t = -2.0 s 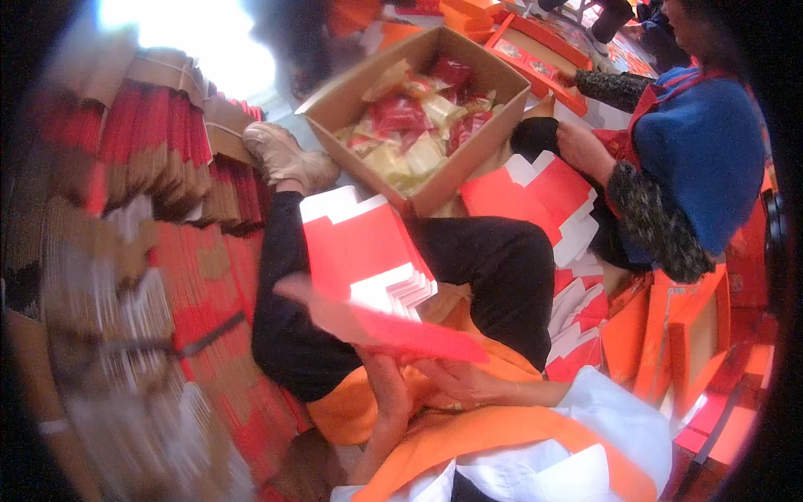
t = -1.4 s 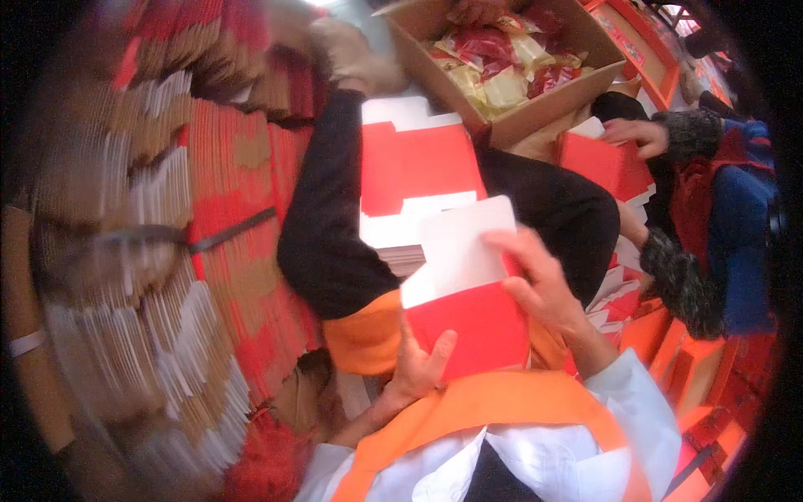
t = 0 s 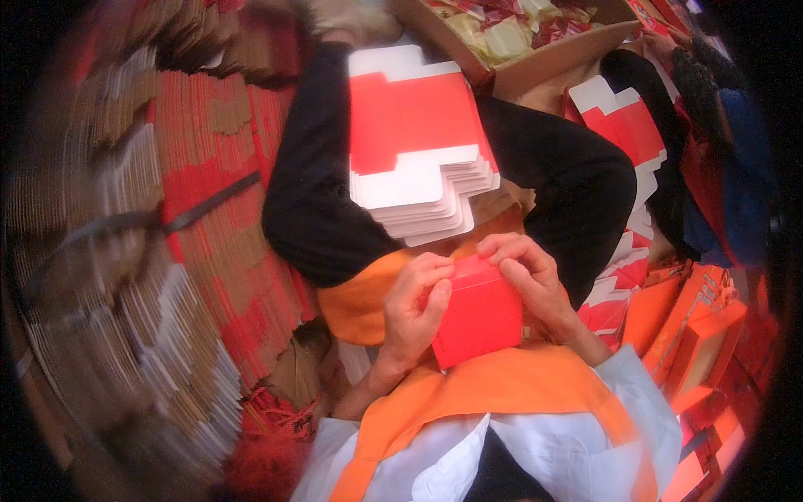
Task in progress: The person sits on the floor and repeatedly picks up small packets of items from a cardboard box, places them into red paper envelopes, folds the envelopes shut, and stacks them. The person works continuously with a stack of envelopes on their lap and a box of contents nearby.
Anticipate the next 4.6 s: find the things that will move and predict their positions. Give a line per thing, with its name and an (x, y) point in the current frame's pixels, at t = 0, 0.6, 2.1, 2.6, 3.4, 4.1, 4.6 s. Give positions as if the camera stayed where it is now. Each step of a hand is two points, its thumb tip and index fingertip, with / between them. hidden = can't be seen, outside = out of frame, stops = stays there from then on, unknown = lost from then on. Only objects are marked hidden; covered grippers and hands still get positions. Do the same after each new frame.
red paper envelope box: (477, 311) (463, 271) (406, 168) (469, 241) (473, 321) (476, 322) (512, 296)
left hand: (444, 284)/(448, 273) (449, 255)/(427, 226) (360, 205)/(351, 184) (402, 267)/(393, 232) (455, 312)/(433, 298) (446, 299)/(445, 294) (462, 270)/(461, 262)
right hand: (503, 268)/(497, 266) (504, 146)/(498, 144) (498, 127)/(485, 100) (507, 225)/(492, 195) (505, 299)/(518, 271) (504, 279)/(497, 281) (552, 275)/(543, 248)

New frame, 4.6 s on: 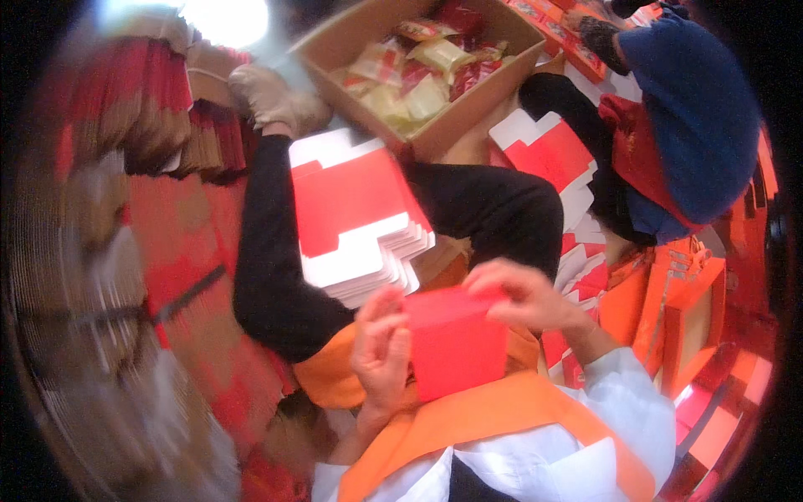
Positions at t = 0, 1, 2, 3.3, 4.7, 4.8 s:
red paper envelope box: (349, 201) (343, 196) (394, 272) (429, 359) stops
left hand: (405, 328)/(402, 322) (322, 226)/(284, 205) (385, 298)/(365, 281) (391, 348)/(381, 341) (403, 349)/(397, 347) (406, 349)/(397, 348)
right hand: (491, 313)/(478, 291) (481, 181)/(481, 145) (405, 324)/(394, 308) (447, 311)/(440, 302) (443, 308)/(436, 317) (442, 312)/(435, 321)

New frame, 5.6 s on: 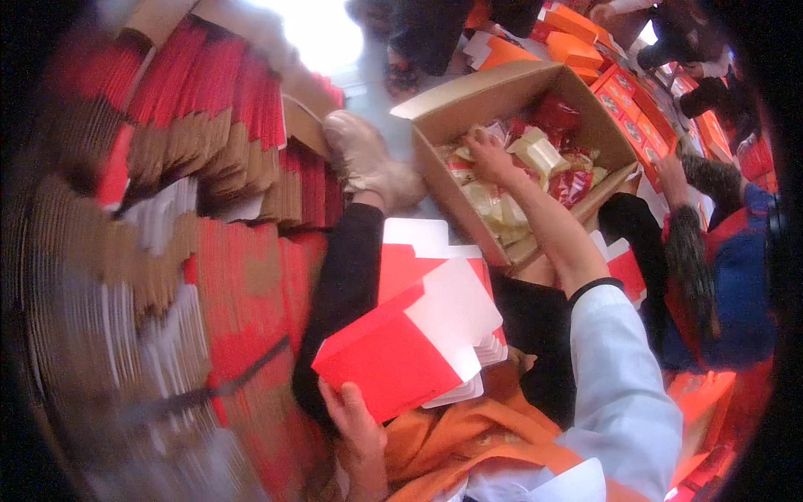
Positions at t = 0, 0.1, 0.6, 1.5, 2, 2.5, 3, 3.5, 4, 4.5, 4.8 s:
red paper envelope box: (395, 354) (401, 349) (422, 339) (472, 455) (466, 467) (468, 468) (467, 468) (636, 291) hidden hidden hidden
red paper envelope box: (412, 261) (412, 261) (412, 261) (412, 261) (412, 261) (412, 261) (412, 261) (412, 261) (412, 261) (436, 291) (457, 302)
pale gold snack packet: (477, 148) (482, 144) (513, 279) (455, 432) hidden hidden hidden hidden hidden hidden hidden
left hand: (342, 382)/(330, 360) (349, 379)/(337, 355) (383, 370)/(364, 346) (425, 453)/(414, 415) (443, 458)/(425, 447) (444, 450)/(442, 443) (440, 455)/(440, 453) (418, 385)/(408, 366) (421, 326)/(376, 299) (419, 312)/(404, 297) (423, 345)/(429, 340)
right hand: (474, 163)/(466, 138) (485, 153)/(480, 130) (537, 289)/(524, 239) (494, 441)/(478, 418) (491, 448)/(504, 437) (489, 440)/(488, 431) (491, 448)/(482, 443) (671, 302)/(665, 285) (638, 280)/(649, 262) (454, 361)/(451, 342) (484, 364)/(470, 357)

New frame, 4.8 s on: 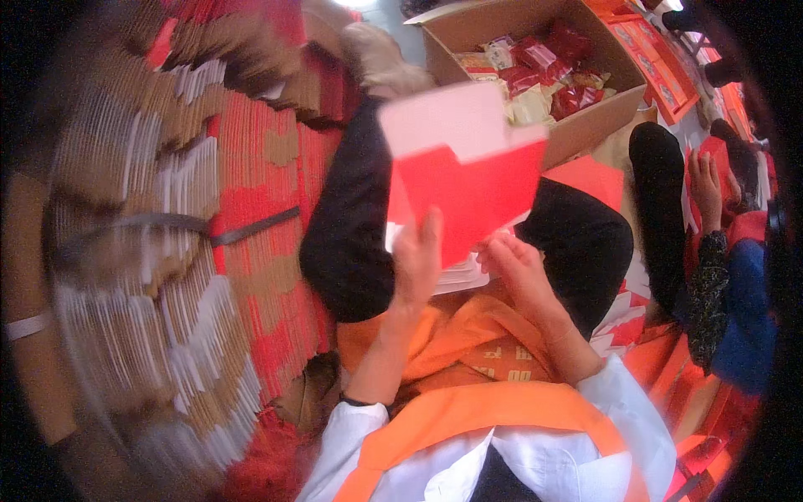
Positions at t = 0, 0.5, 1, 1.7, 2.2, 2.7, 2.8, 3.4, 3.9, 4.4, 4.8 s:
red paper envelope box: (467, 188) (480, 246) (460, 285) (473, 356) (479, 352) (482, 353) (482, 352) (467, 287) (406, 244) (397, 228) (445, 241)
pale gold snack packet: hidden hidden hidden hidden hidden hidden hidden (531, 89) (513, 115) (517, 62) (539, 229)
left hand: (428, 207)/(435, 209) (454, 276)/(438, 257) (450, 318)/(443, 300) (443, 342)/(434, 334) (450, 328)/(446, 316) (447, 334)/(449, 322) (449, 335)/(449, 324) (422, 283)/(402, 248) (354, 252)/(343, 240) (343, 258)/(340, 239) (394, 268)/(379, 241)
right hand: (492, 245)/(478, 238) (498, 293)/(488, 279) (545, 340)/(534, 323) (498, 321)/(502, 305) (496, 315)/(495, 298) (504, 307)/(495, 309) (507, 306)/(497, 310) (515, 144)/(510, 138) (493, 116)/(492, 93) (526, 79)/(524, 57) (520, 211)/(501, 191)

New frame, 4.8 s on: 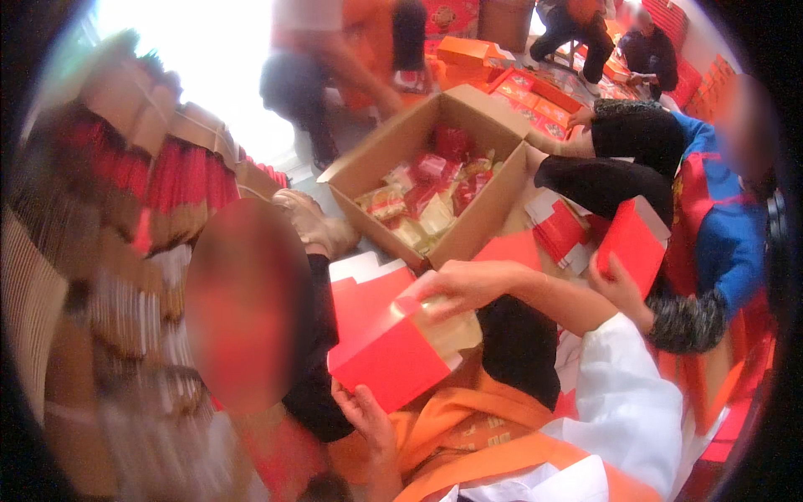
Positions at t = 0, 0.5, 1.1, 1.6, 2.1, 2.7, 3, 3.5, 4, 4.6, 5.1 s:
red paper envelope box: (391, 358) (370, 369) (450, 441) (447, 447) (449, 444) (452, 446) (452, 440) (528, 226) (512, 236) stops
red paper envelope box: (366, 296) (366, 296) (366, 296) (366, 296) (366, 296) (366, 296) (366, 296) (366, 296) (366, 296) (387, 332) (415, 351)
pale gold snack packet: (442, 324) (389, 344) (435, 424) hidden hidden hidden hidden hidden hidden hidden hidden
left hand: (353, 389)/(339, 372) (369, 400)/(345, 390) (420, 434)/(415, 414) (411, 437)/(408, 437) (421, 433)/(413, 426) (418, 441)/(417, 438) (424, 431)/(421, 426) (378, 330)/(337, 316) (359, 330)/(325, 317) (386, 367)/(389, 360) (412, 378)/(403, 368)
right hand: (429, 316)/(413, 306) (420, 376)/(407, 341) (461, 433)/(451, 422) (462, 425)/(466, 411) (450, 422)/(445, 408) (457, 423)/(448, 422) (470, 421)/(456, 414) (562, 223)/(557, 214) (450, 307)/(440, 288) (455, 324)/(433, 326) (437, 398)/(428, 397)

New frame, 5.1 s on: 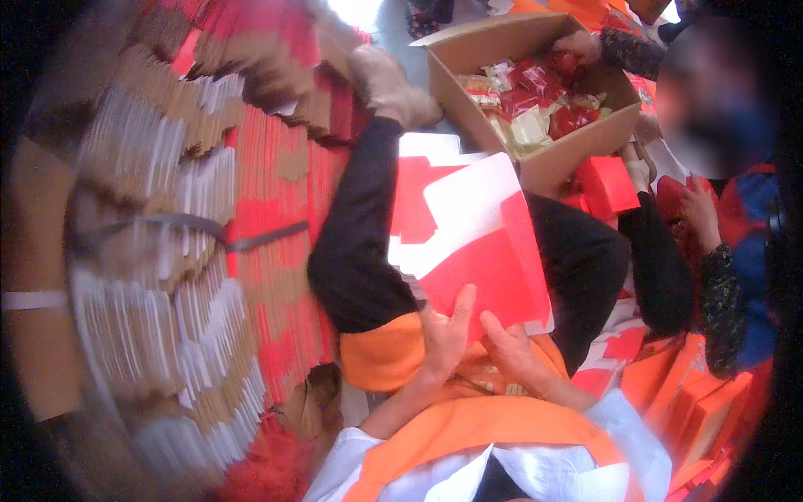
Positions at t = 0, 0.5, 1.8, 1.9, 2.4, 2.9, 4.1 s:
red paper envelope box: (483, 261) (467, 343) (481, 367) (482, 366) (482, 363) (410, 276) (438, 238)
pale gold snack packet: hidden hidden hidden hidden (517, 132) (517, 132) (513, 158)
left hand: (464, 290)/(455, 274) (451, 357)/(428, 322) (452, 345)/(458, 333) (453, 347)/(458, 336) (487, 356)/(475, 318) (355, 282)/(353, 265) (395, 262)/(392, 245)
right hand: (478, 322)/(467, 316) (499, 325)/(492, 294) (504, 326)/(496, 327) (505, 327)/(497, 329) (509, 324)/(504, 318) (529, 125)/(519, 95) (519, 174)/(538, 147)

